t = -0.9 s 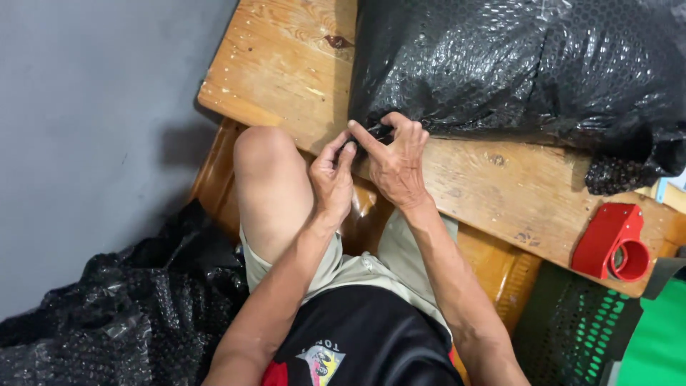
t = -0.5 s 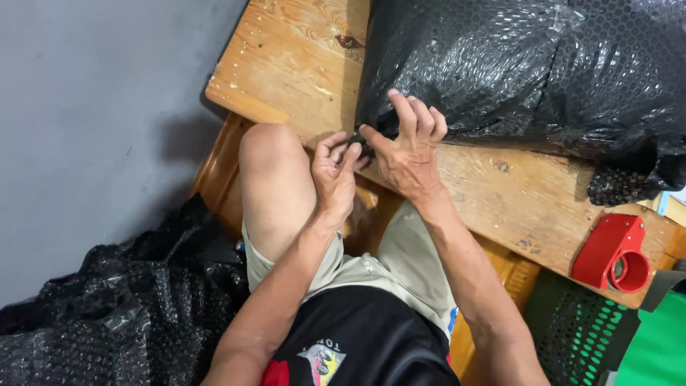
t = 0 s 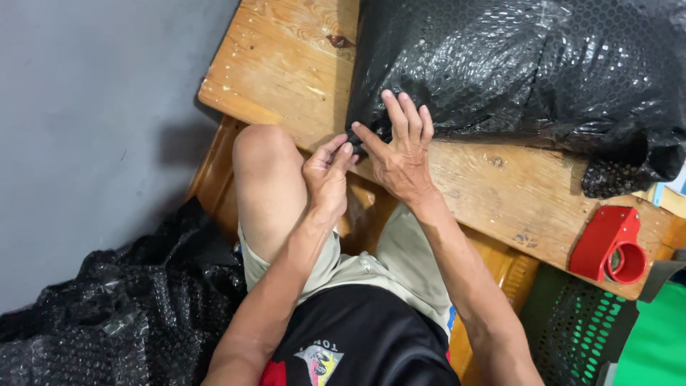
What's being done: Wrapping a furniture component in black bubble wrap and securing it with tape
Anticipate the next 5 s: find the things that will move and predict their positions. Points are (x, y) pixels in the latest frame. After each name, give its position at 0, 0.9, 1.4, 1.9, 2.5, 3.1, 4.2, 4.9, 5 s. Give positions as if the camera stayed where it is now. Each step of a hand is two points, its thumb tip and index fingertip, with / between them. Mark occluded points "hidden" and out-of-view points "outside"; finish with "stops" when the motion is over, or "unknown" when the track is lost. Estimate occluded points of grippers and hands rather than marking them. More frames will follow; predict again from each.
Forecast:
red tape dispenser: (607, 246) (620, 241) (531, 251) (422, 254) (414, 250) (409, 260) (533, 254) (596, 233) (596, 242)
strip of clear tape: hidden hidden hidden hidden hidden (406, 212) hidden (439, 208) (438, 210)
left hand: (348, 145)/(342, 135) (341, 140)/(330, 130) (402, 211)/(417, 200) (399, 200)/(410, 188) (409, 206)/(402, 190) (407, 196)/(398, 174) outside/(527, 370) (390, 200)/(428, 173) (385, 204)/(426, 175)
right hand: (360, 142)/(357, 127) (602, 232)/(623, 251) (520, 259)/(519, 262) (414, 266)/(415, 265) (398, 281)/(412, 266) (399, 287)/(412, 274) (510, 258)/(528, 260) (586, 232)/(628, 237) (562, 225)/(589, 223)

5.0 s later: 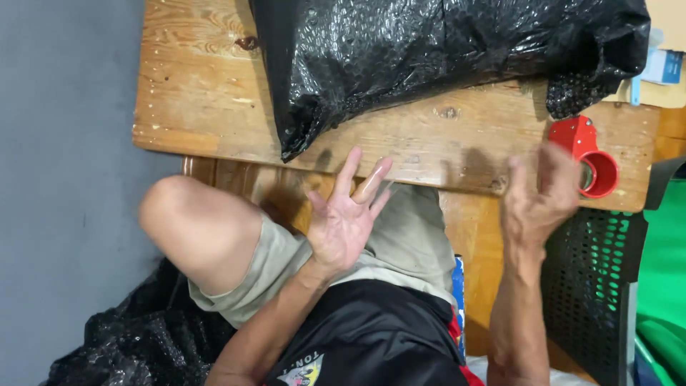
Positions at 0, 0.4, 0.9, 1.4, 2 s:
strip of clear tape: (374, 182) (361, 193) (357, 209) (342, 176) (298, 133)
left hand: (309, 194)/(358, 149) (306, 244)/(336, 164) (342, 219)/(288, 183) (289, 150)/(267, 135) (273, 136)/(263, 127)
right hand: (516, 158)/(541, 147) (375, 200)/(372, 192) (368, 197)/(371, 192) (341, 174)/(347, 165) (295, 157)/(285, 121)

